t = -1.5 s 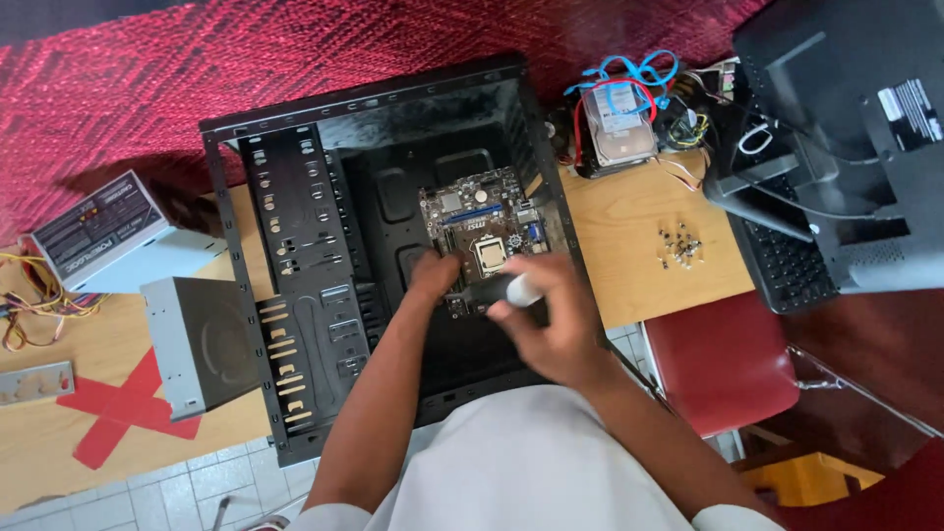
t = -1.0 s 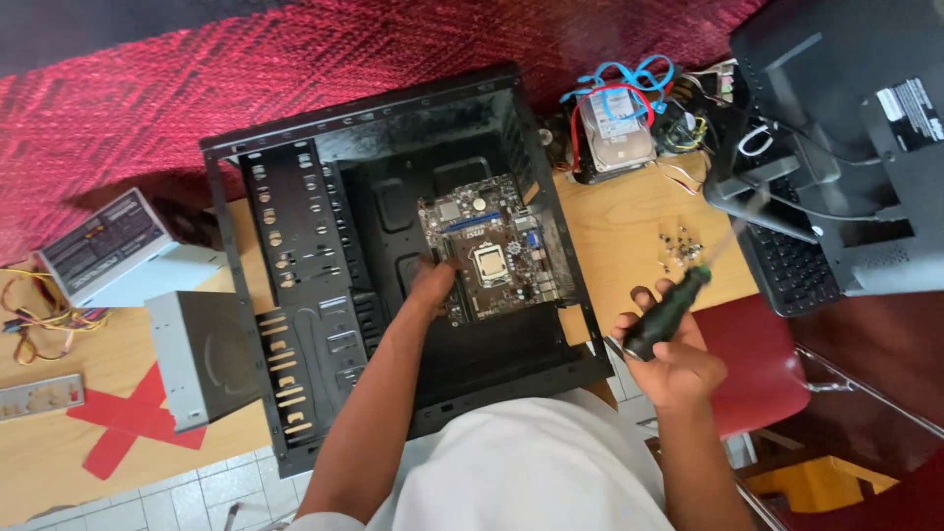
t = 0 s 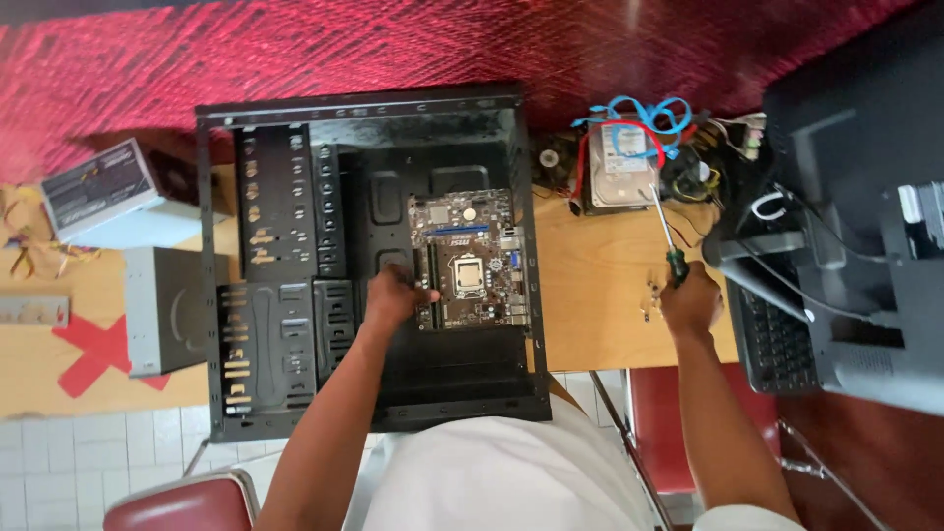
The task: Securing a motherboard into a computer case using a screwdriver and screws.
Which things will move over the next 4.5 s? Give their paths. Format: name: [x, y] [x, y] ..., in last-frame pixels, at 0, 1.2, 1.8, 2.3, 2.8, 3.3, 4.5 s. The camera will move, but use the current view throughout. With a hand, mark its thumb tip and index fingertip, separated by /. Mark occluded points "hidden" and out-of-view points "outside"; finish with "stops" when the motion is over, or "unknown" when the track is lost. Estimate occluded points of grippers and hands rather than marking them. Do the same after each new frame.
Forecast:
screwdriver with dark green handle: [671, 248] [446, 301] [454, 301] [456, 381] [460, 378] [473, 392] [416, 243]
small metal screw: hidden hidden hidden [347, 353] [352, 351] [377, 373] hidden
left hand: [438, 296]/[406, 278] [389, 371]/[397, 334] [363, 347]/[357, 336] [345, 361]/[346, 346] [353, 359]/[355, 344] [375, 378]/[385, 369] [419, 246]/[426, 241]
right hand: [673, 279]/[684, 278] [414, 350]/[431, 355] [440, 340]/[449, 346] [466, 408]/[472, 369] [470, 405]/[473, 364] [491, 424]/[488, 380] [430, 260]/[426, 235]

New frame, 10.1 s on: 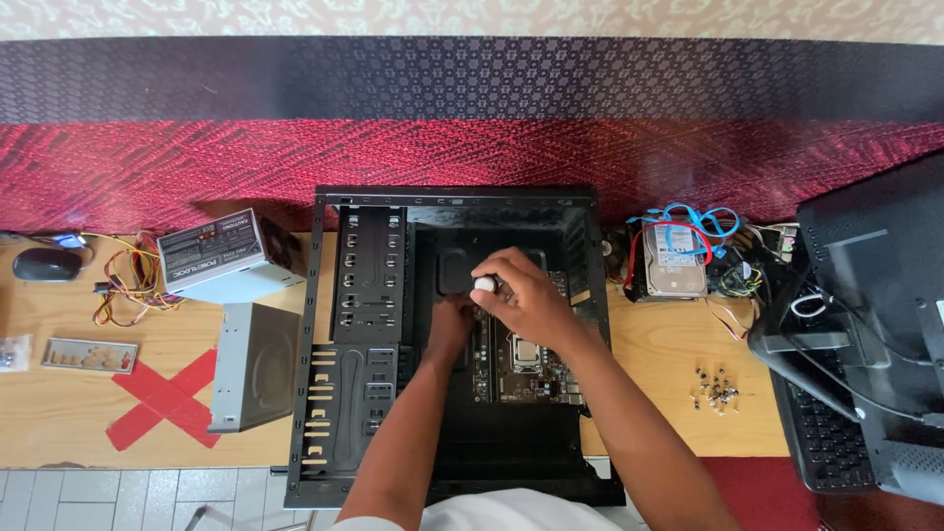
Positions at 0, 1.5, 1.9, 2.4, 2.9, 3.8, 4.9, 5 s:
right hand: [476, 294]/[476, 273] [490, 296]/[482, 269] stops

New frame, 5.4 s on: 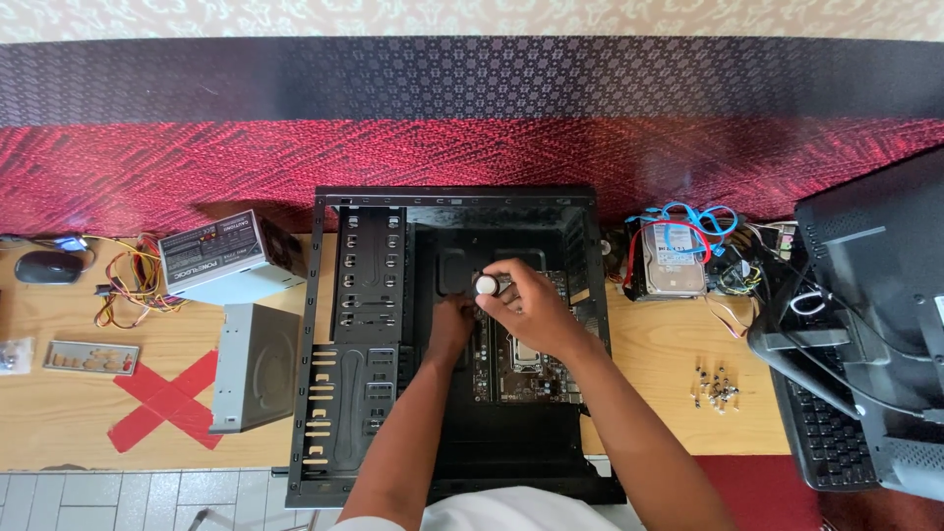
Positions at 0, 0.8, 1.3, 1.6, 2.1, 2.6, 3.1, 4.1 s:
right hand: [485, 301]/[486, 272] [487, 300]/[483, 272] [473, 294]/[478, 266] [483, 288]/[479, 258] [480, 285]/[483, 258] [495, 277]/[481, 252] [479, 288]/[484, 261] [479, 295]/[488, 266]

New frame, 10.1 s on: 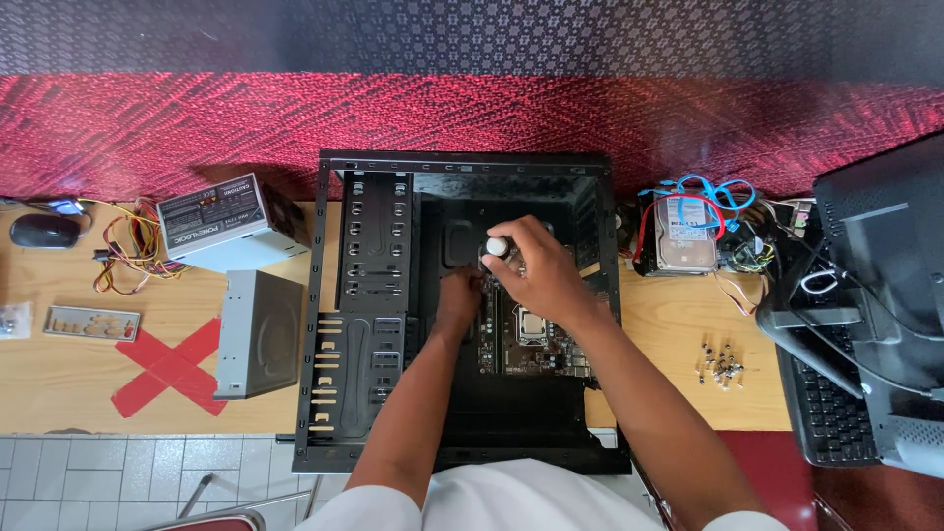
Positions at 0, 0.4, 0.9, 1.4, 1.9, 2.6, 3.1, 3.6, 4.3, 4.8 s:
right hand: [493, 258]/[492, 231] [494, 262]/[487, 230] [485, 270]/[498, 244] [490, 273]/[480, 246] [490, 260]/[503, 237] [491, 266]/[495, 238] [495, 273]/[483, 240] [484, 271]/[504, 246] [488, 268]/[496, 238] [503, 252]/[490, 226]

